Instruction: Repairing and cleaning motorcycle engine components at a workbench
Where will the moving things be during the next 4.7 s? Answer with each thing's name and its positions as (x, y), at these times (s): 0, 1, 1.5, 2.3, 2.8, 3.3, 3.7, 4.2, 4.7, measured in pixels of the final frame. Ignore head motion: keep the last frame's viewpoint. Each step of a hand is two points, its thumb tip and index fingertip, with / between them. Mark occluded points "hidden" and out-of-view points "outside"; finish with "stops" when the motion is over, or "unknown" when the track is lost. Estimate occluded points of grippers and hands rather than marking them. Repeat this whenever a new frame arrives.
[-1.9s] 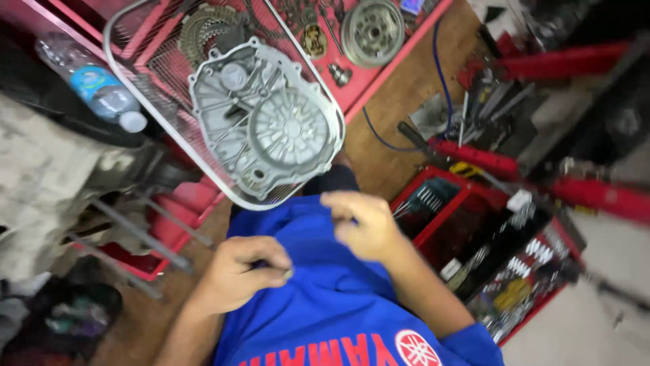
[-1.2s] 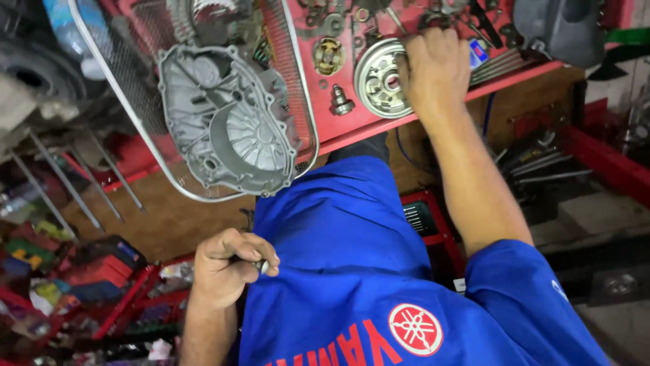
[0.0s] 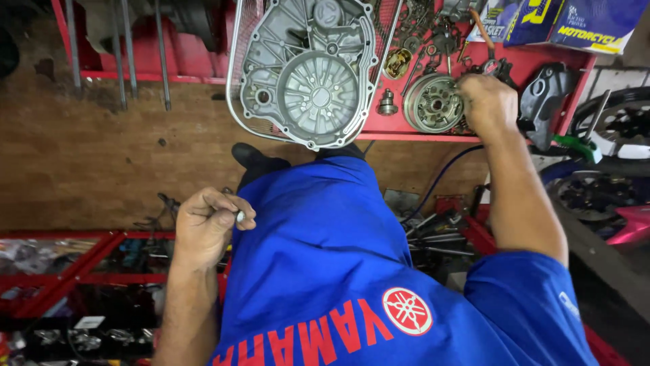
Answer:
small silver bolt: (240, 217) (130, 213) hidden hidden hidden hidden hidden hidden hidden
left hand: (230, 214)/(232, 211) (121, 192)/(132, 185) outside outside outside outside outside outside outside
right hand: (459, 84)/(460, 92) (374, 170)/(360, 137) outside outside outside outside outside outside outside

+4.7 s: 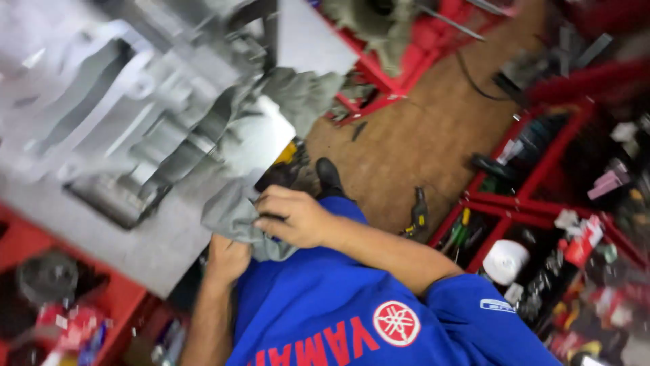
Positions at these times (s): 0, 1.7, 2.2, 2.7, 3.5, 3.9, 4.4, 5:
light blue-grey rag: (242, 219) (413, 190) (342, 271) (315, 343) (324, 343) (330, 343) (322, 343) (304, 330)
dirty grey-green rag: (300, 95) (300, 95) (300, 95) (300, 95) (300, 95) (269, 108) (281, 122) (321, 105)
green-handled scraper: hidden hidden hidden (243, 179) (247, 196) (277, 171) (318, 170) (364, 166)
left hand: (248, 236)/(246, 219) (403, 206)/(391, 219) (341, 269)/(332, 277) (313, 338)/(313, 331) (323, 339)/(325, 333) (329, 339)/(330, 334) (322, 335)/(324, 332) (307, 327)/(302, 322)

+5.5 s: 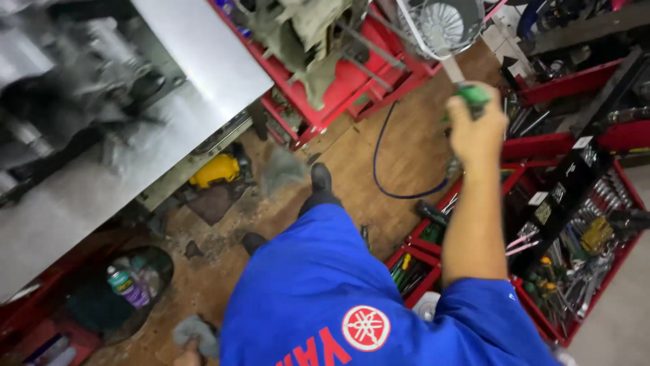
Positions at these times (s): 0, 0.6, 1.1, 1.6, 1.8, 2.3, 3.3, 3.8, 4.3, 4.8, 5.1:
light blue-grey rag: (196, 333) (251, 263) (270, 246) (135, 254) (79, 273) (137, 314) (240, 308) (247, 190) (243, 206) (212, 196) (201, 201)
dirty grey-green rag: (282, 170) (286, 185) (286, 185) (286, 185) (286, 185) (286, 185) (286, 185) (286, 185) (293, 185) (258, 119) (194, 46)
green-handled scraper: (468, 93) outside hidden hidden hidden hidden hidden hidden hidden hidden hidden
left hand: (198, 331)/(197, 334) (251, 268)/(246, 267) (263, 248)/(267, 253) (131, 278)/(134, 287) (69, 297)/(69, 305) (149, 319)/(153, 330) (233, 312)/(241, 317) (244, 204)/(239, 208) (242, 213)/(237, 218) (212, 197)/(203, 207) (202, 200)/(196, 211)
right hand: (454, 100)/(467, 83) (425, 0)/outside (393, 96)/(390, 91) (386, 150)/(386, 150) (420, 149)/(415, 144) (367, 237)/(369, 232) unknown

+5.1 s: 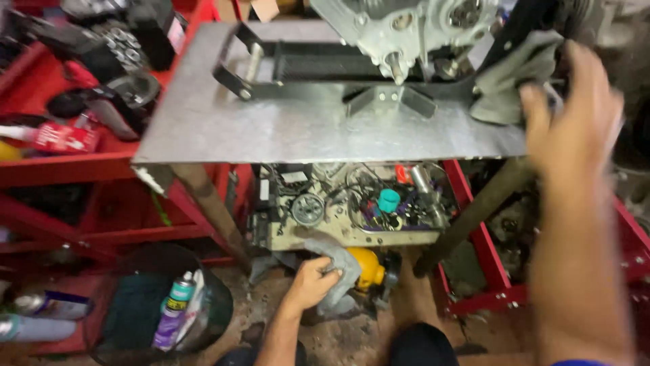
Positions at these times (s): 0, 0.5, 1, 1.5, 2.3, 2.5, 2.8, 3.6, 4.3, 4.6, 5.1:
light blue-grey rag: (337, 272) (345, 305) (355, 307) (363, 302) (369, 295) (371, 298) (372, 291) (377, 288) (378, 289) (379, 293) (377, 296)
dirty grey-green rag: (514, 81) (533, 86) stops
left hand: (339, 272)/(323, 280) (350, 303)/(341, 304) (359, 316)/(353, 319) (371, 309)/(374, 314) (384, 308)/(378, 312) (383, 304)/(382, 311) (381, 300)/(379, 305) (383, 290)/(377, 294) (379, 289)/(373, 290) (379, 289)/(377, 296) (382, 288)/(380, 298)
right hand: (526, 101)/(563, 73) (362, 298)/(356, 292) (368, 315)/(364, 308) (377, 311)/(371, 307) (386, 309)/(378, 300) (386, 308)/(379, 297) (386, 301)/(381, 292) (385, 296)/(380, 289) (383, 293)/(389, 284) (385, 295)/(385, 283) (383, 299)/(383, 286)

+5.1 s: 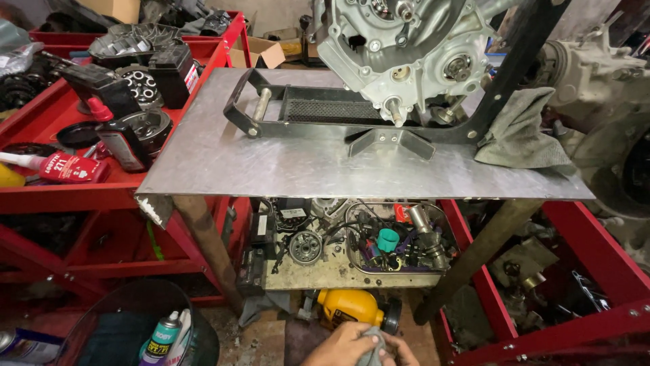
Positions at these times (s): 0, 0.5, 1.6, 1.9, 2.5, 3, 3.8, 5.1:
light blue-grey rag: (373, 346) (372, 353) (376, 353) (378, 352) (385, 341) (381, 343) (375, 340) (392, 360)
left hand: (378, 337)/(376, 348) (378, 346)/(377, 348) (379, 351)/(383, 354) (382, 353)/(377, 360) (382, 349)/(373, 351) (381, 356)/(369, 358) (380, 345)/(366, 348) (396, 353)/(398, 346)
right hand: (379, 349)/(379, 334) (381, 355)/(379, 337) (380, 362)/outside (385, 359)/(388, 361) (380, 357)/(384, 349) unknown

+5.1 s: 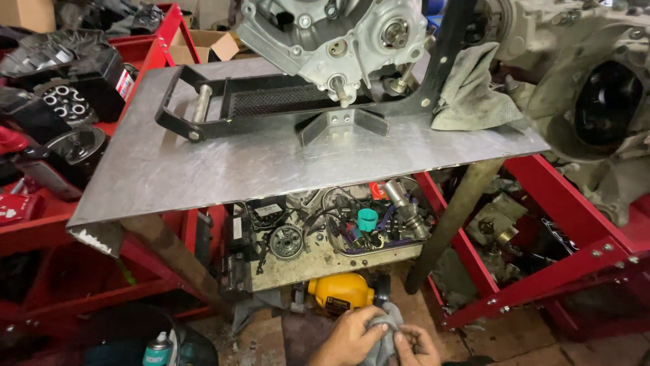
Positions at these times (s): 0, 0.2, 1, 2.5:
light blue-grey rag: (384, 333) (387, 328) (382, 339) (374, 319)
left hand: (385, 327)/(387, 320) (384, 321)/(386, 318) (382, 312)/(375, 325) (362, 306)/(358, 324)
right hand: (397, 331)/(398, 327) (395, 333)/(395, 329) (398, 317)/(391, 312) (411, 314)/(410, 297)

